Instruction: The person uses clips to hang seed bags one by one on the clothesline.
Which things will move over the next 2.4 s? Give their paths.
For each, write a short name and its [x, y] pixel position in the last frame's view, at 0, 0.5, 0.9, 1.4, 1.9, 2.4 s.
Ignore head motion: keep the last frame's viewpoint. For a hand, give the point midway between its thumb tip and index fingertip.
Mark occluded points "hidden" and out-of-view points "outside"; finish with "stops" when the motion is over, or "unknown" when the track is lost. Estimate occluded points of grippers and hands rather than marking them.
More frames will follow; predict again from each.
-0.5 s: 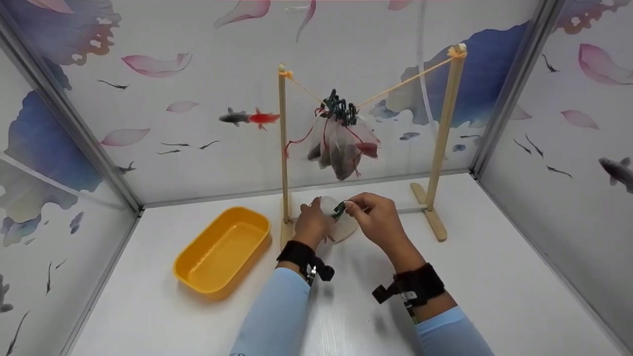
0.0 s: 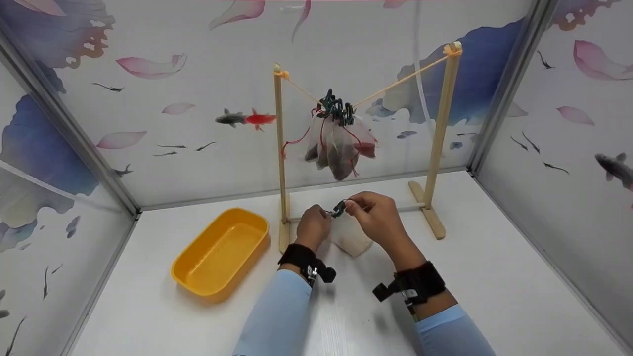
white mesh seed bag with red drawstring: [349, 233] [348, 233] [307, 203] [274, 141] [301, 138] [305, 144]
dark green clip: [338, 209] [341, 208] [342, 204] [342, 149] [320, 86] [316, 102]
left hand: [332, 217] [336, 220] [312, 199] [282, 140] [304, 105] [310, 117]
right hand: [350, 204] [353, 203] [353, 199] [354, 143] [332, 79] [325, 94]

